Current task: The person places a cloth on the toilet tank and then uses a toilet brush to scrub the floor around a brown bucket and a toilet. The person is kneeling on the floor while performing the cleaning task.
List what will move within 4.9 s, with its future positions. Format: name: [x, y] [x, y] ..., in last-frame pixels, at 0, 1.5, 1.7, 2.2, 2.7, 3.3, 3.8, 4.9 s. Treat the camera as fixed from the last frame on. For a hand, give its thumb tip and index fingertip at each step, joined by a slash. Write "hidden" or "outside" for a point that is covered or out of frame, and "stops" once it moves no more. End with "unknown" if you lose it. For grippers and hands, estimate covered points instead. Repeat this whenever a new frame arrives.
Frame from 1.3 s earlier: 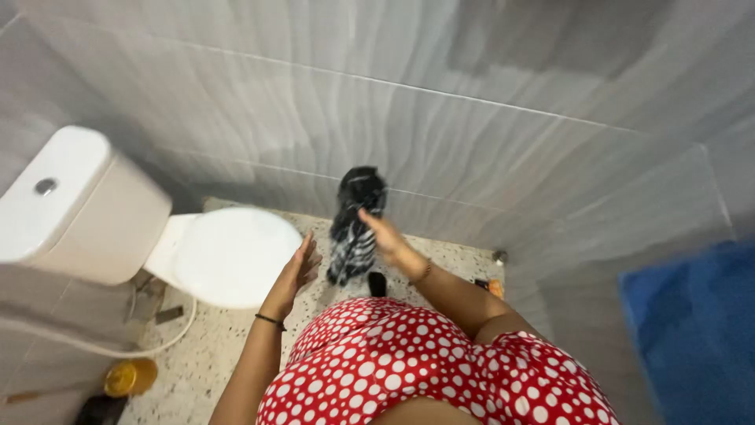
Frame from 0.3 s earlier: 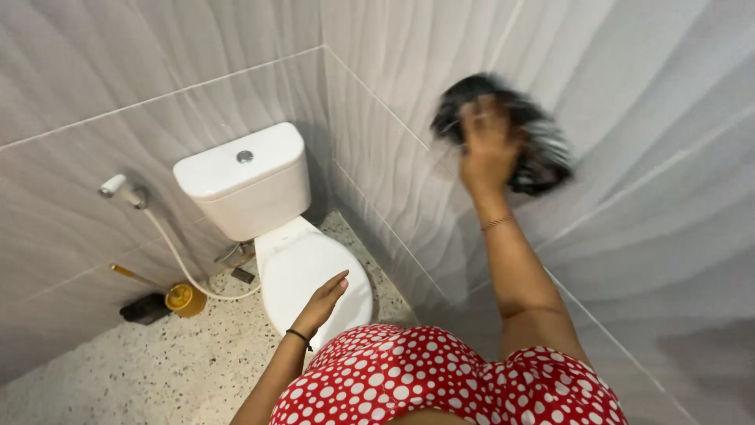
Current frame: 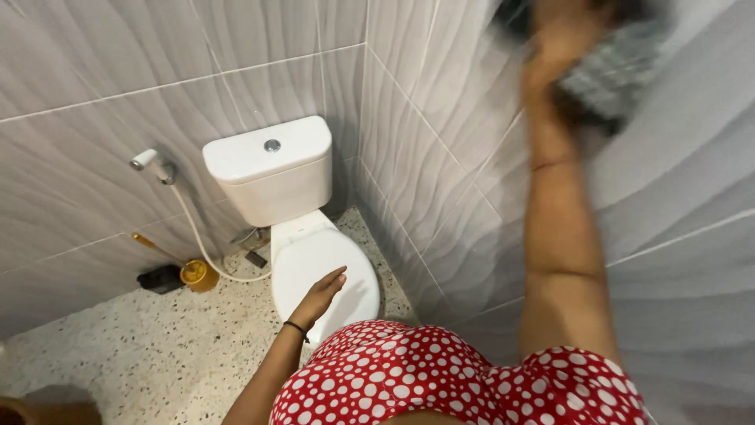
black and white checked cloth: [593, 57] [103, 392] [79, 394] [195, 255] [259, 151] [254, 153] [254, 153] hidden
toilet brush with yellow head: [164, 253] [164, 253] [164, 253] [164, 253] [164, 253] [164, 253] [160, 248] [95, 304]
left hand: [344, 277]/[344, 269] [86, 408]/[93, 391] outside/[48, 411] [58, 346]/[73, 338] [105, 291]/[115, 289] [83, 369]/[93, 368] outside [163, 365]/[170, 367]
right hand: [568, 25]/[579, 13] [79, 419]/[113, 396] [65, 395]/[85, 393] [184, 249]/[208, 251] [233, 166]/[243, 142] [142, 244]/[140, 226] [145, 237]/[143, 229] [100, 270]/[101, 277]

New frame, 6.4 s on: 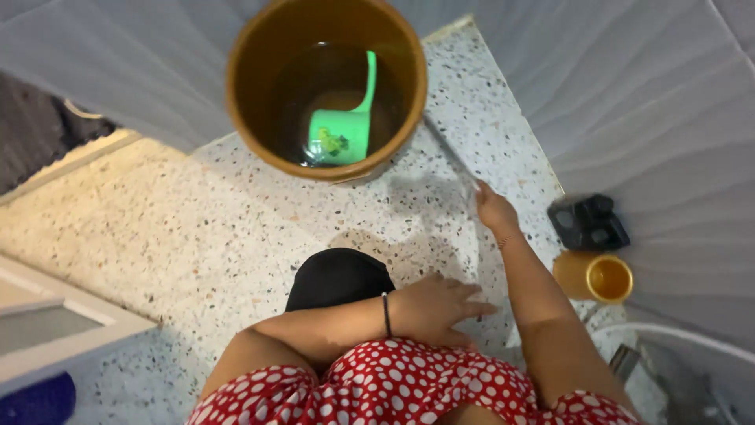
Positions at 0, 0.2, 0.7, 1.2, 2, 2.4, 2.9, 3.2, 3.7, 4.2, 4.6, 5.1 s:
toilet brush with yellow head: [446, 148] [476, 145] [443, 154] [473, 119] [480, 168] [506, 181] [483, 159] [484, 138] [437, 121] [478, 112] [460, 163] [519, 171]
left hand: [470, 346]/[494, 309] [460, 343]/[484, 307] [454, 332]/[477, 299] [435, 217]/[432, 175] [391, 167]/[377, 131] [404, 124]/[379, 109] [393, 117]/[385, 112] [392, 120]/[389, 117] [396, 120]/[395, 119] [397, 119]/[395, 120] [394, 116]/[388, 120] [393, 116]/[384, 122]
right hand: [478, 192]/[481, 181] [485, 196]/[486, 197] [472, 193]/[483, 196] [478, 162]/[479, 172] [504, 217]/[505, 224] [514, 237]/[517, 242] [507, 208]/[510, 215] [505, 183]/[507, 191] [470, 150]/[475, 154] [484, 154]/[488, 163] [495, 206]/[499, 210] [530, 223]/[527, 231]

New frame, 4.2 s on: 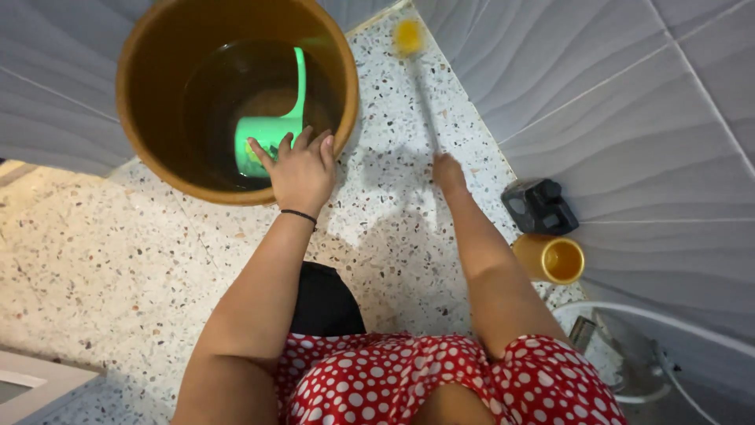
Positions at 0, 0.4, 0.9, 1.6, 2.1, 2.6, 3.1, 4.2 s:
toilet brush with yellow head: [425, 105] [413, 163] [473, 168] [431, 165] [447, 152] [416, 151] [437, 125] [384, 133]
right hand: [434, 152]/[439, 159] [449, 206]/[454, 208] [484, 221]/[483, 227] [461, 215]/[464, 217] [470, 201]/[474, 206] [449, 197]/[455, 196] [448, 173]/[453, 182] [422, 173]/[430, 170]

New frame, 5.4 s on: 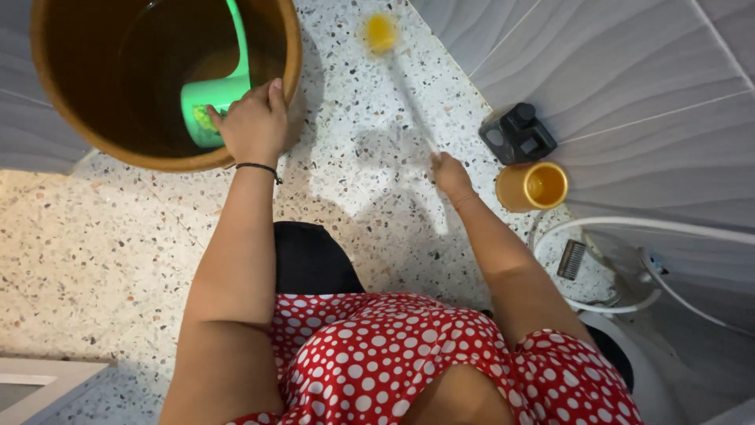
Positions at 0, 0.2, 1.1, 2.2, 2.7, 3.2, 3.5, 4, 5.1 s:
toilet brush with yellow head: [410, 103] [407, 105] [413, 99] [353, 71] [382, 23] [372, 93] [390, 123] [435, 114] [387, 125]
right hand: [435, 156]/[440, 161] [441, 154]/[445, 157] [439, 152]/[443, 155] [392, 110]/[403, 113] [395, 77]/[403, 89] [417, 136]/[426, 132] [434, 161]/[442, 159] [455, 178]/[464, 174] [436, 163]/[441, 160]

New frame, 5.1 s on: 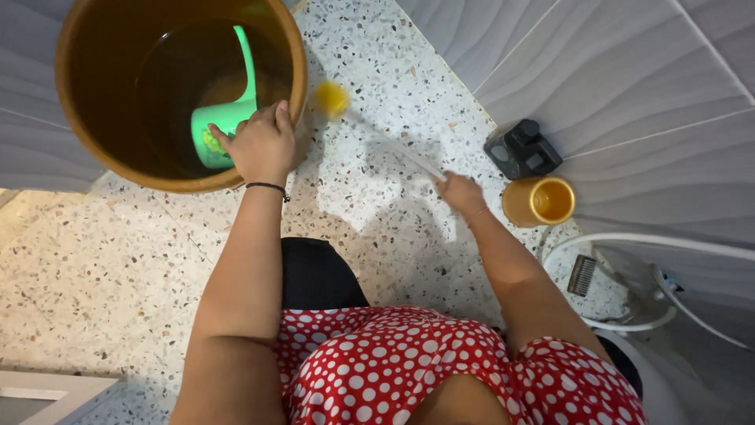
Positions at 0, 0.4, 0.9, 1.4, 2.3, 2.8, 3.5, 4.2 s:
toilet brush with yellow head: [390, 144] [413, 114] [375, 139] [428, 95] [377, 52] [365, 102] [407, 168] [402, 188]
left hand: [282, 107]/[280, 110] [282, 107]/[281, 112] [283, 107]/[283, 110] [284, 107]/[282, 111] [288, 105]/[286, 104] [292, 103]/[289, 103] [283, 108]/[276, 111] [296, 123]/[279, 106]
right hand: [440, 182]/[445, 178] [441, 163]/[446, 168] [420, 178]/[429, 176] [438, 149]/[442, 156] [406, 95]/[415, 102] [404, 143]/[413, 142] [457, 197]/[471, 197] [456, 212]/[467, 206]

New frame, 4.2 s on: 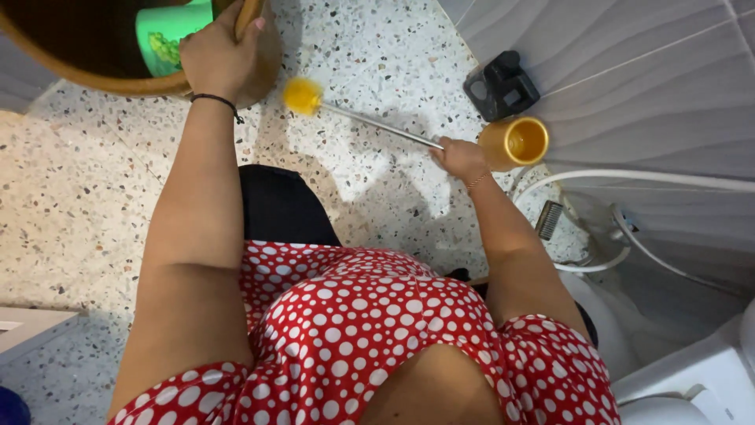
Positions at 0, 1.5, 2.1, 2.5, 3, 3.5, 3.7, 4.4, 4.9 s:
toilet brush with yellow head: [377, 123] [373, 156] [247, 165] [199, 163] [383, 160] outside outside [389, 20] [370, 82]
left hand: [257, 23]/[237, 3] [264, 45]/[235, 6] [283, 178]/[281, 165] [198, 162]/[159, 145] [55, 95]/[23, 72] [49, 19]/outside [59, 22]/outside [54, 23]/outside [141, 37]/outside
right hand: [432, 149]/[443, 145] [429, 162]/[439, 158] [321, 199]/[322, 192] [261, 187]/[265, 176] [439, 180]/[445, 167] [410, 57]/[419, 69] [387, 35]/[400, 46] [414, 78]/[416, 89] [406, 129]/[416, 137]

